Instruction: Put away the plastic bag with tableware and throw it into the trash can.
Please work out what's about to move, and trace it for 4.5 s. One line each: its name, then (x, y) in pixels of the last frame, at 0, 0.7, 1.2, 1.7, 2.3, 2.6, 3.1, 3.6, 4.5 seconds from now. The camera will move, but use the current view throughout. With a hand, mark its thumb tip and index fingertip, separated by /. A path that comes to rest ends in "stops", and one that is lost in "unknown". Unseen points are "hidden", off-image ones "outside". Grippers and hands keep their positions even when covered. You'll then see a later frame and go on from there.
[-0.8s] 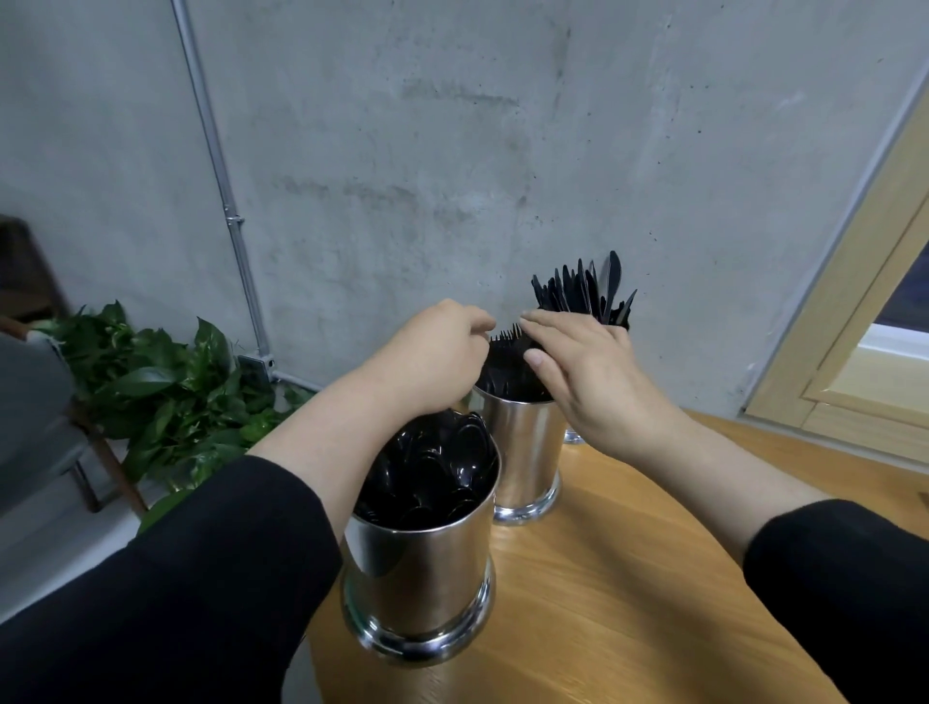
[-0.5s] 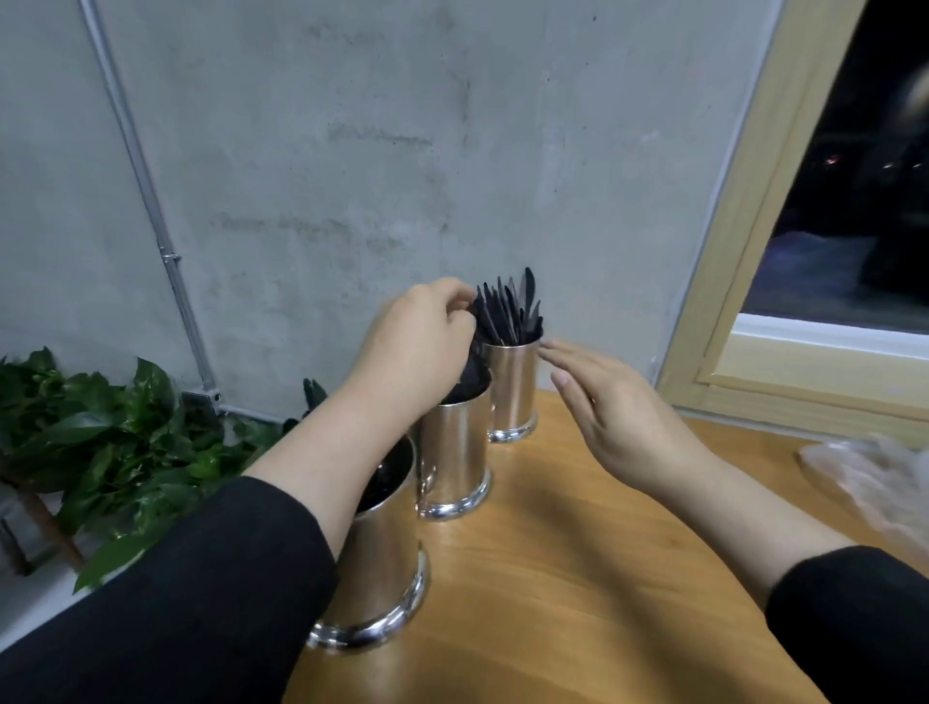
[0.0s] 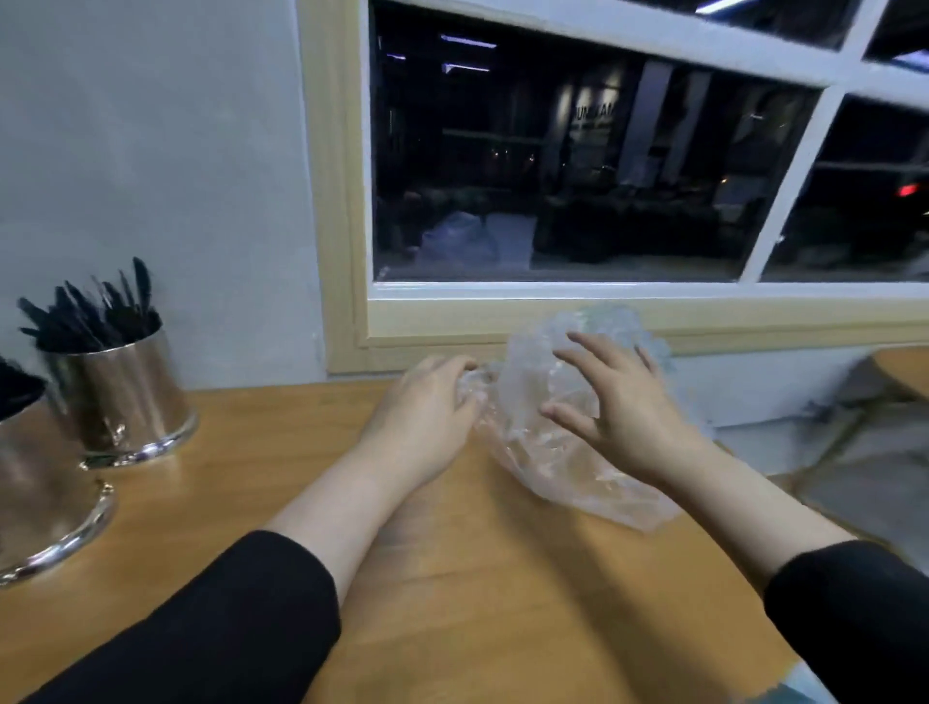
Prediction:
clear plastic bag with green print: (581, 418) (525, 467) (502, 527) (508, 513) (499, 489) (516, 458) (507, 484) (621, 493) (766, 625)
left hand: (479, 394)/(474, 367) (596, 399)/(569, 344) (551, 442)/(527, 436) (547, 430)/(556, 461) (544, 420)/(516, 386) (554, 420)/(529, 385) (630, 423)/(550, 357) (727, 442)/(716, 408) (849, 549)/(839, 528)
right hand: (541, 405)/(556, 351) (552, 508)/(548, 459) (586, 511)/(617, 441) (552, 486)/(557, 454) (554, 449)/(610, 368) (516, 503)/(586, 393) (575, 466)/(581, 464) (763, 506)/(713, 486) (808, 602)/(860, 582)

